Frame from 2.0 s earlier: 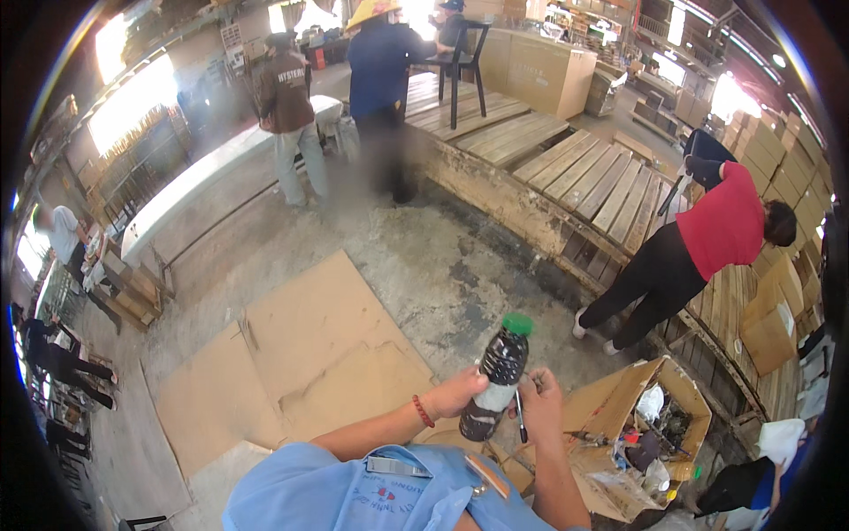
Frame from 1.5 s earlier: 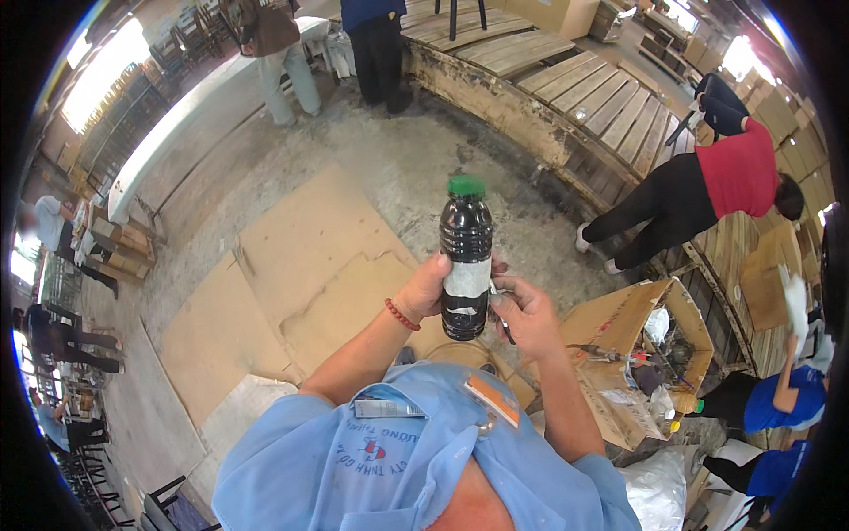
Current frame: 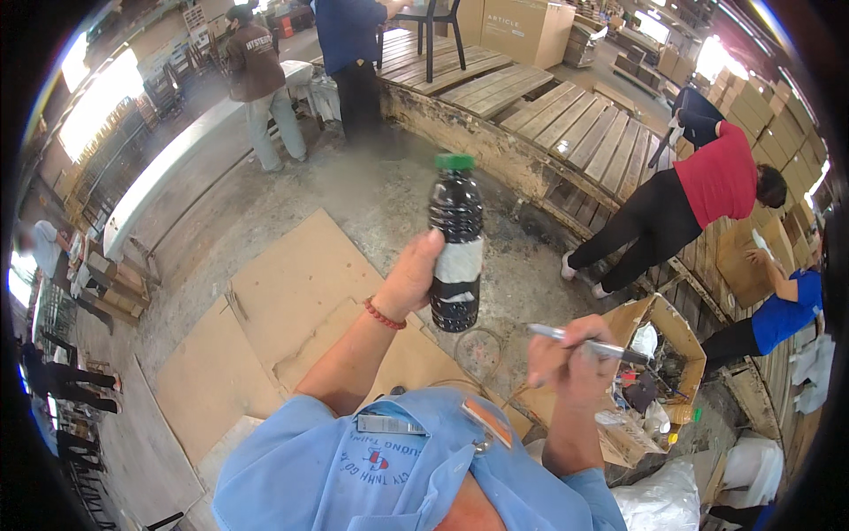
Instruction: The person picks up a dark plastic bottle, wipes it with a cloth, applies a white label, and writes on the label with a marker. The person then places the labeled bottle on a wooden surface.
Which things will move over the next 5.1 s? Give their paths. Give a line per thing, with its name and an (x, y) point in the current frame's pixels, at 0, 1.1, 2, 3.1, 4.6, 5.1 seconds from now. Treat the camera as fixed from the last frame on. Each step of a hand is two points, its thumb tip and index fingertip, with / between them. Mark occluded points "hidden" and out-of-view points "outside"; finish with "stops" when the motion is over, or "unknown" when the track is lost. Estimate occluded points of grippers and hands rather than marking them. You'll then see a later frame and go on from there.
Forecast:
dark plastic bottle with green cap and white label: (455, 244) (469, 256) (466, 260) (469, 258) (460, 254) (496, 264)
silver and black marker: (588, 345) (514, 315) (518, 324) (528, 326) (525, 308) (596, 325)
left hand: (430, 229)/(474, 232) (449, 234)/(483, 243) (444, 239)/(478, 246) (441, 231)/(485, 242) (419, 219)/(488, 236) (452, 226)/(518, 253)
right hand: (585, 367)/(567, 330) (494, 306)/(501, 288) (498, 309)/(503, 299) (505, 309)/(511, 302) (507, 299)/(511, 286) (580, 318)/(593, 303)

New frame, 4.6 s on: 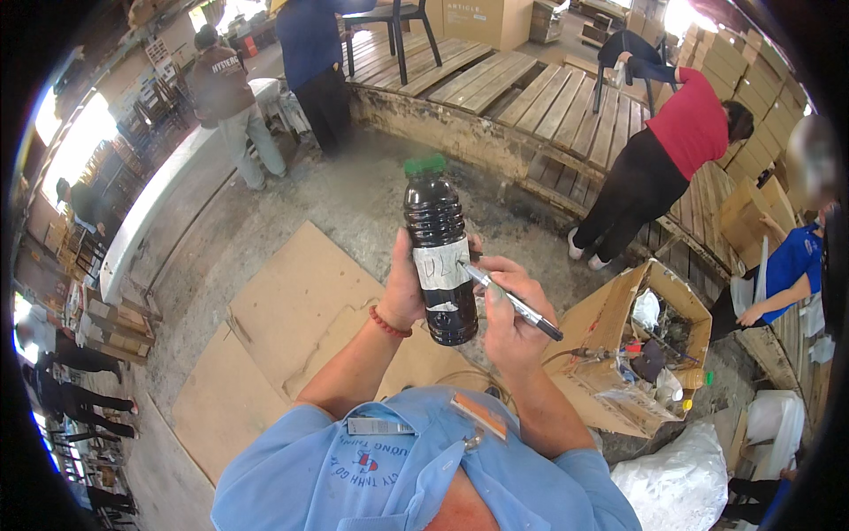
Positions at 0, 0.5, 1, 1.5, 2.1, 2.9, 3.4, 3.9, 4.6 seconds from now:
dark plastic bottle with green cap and white label: (439, 252) (487, 254) (568, 259) (626, 286) (562, 276) (302, 324) (156, 433) (176, 522) outside
silver and black marker: (511, 300) (589, 308) (622, 321) (640, 333) (641, 341) hidden hidden hidden hidden
left hand: (392, 222)/(466, 230) (428, 224)/(501, 242) (512, 216)/(579, 258) (596, 242)/(627, 292) (539, 255)/(559, 260) (336, 346)/(310, 308) (170, 431)/(161, 425) (163, 514)/(173, 525) outside
right hand: (491, 292)/(493, 279) (571, 303)/(584, 285) (612, 322)/(621, 308) (629, 330)/(643, 315) (637, 340)/(638, 337) (366, 336)/(354, 295) (168, 431)/(161, 420) (130, 479)/(132, 477) (167, 471)/(171, 470)

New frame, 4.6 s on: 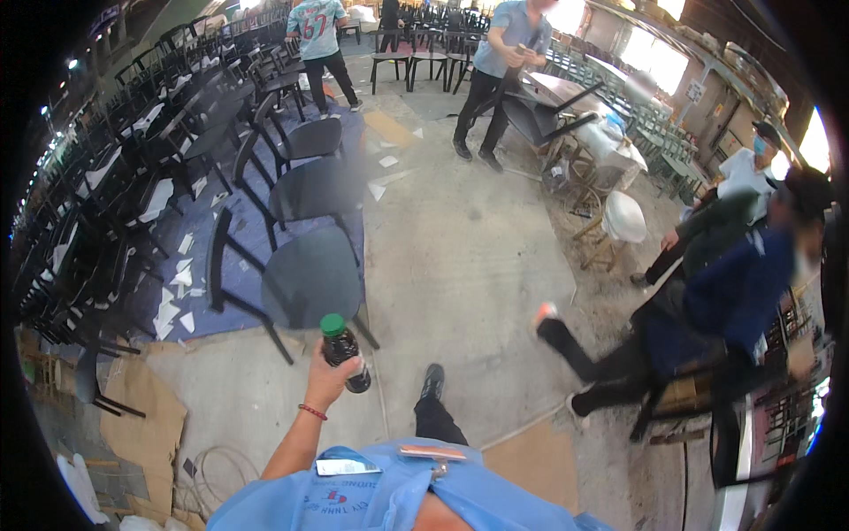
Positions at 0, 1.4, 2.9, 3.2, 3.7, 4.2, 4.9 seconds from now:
dark plastic bottle with green cap and white label: (345, 353) (469, 75) (558, 121) stops
left hand: (359, 359)/(342, 339) (472, 73)/(469, 68) (481, 100)/(479, 102) (497, 113)/(495, 115) (508, 129)/(508, 132) (503, 128)/(503, 131) (506, 116)/(503, 119)
right hand: (511, 501)/(506, 507) (489, 82)/(493, 87) (569, 125)/(574, 126) (574, 132)/(578, 134) (579, 132)/(583, 137) (571, 125)/(574, 129) (499, 117)/(500, 122)

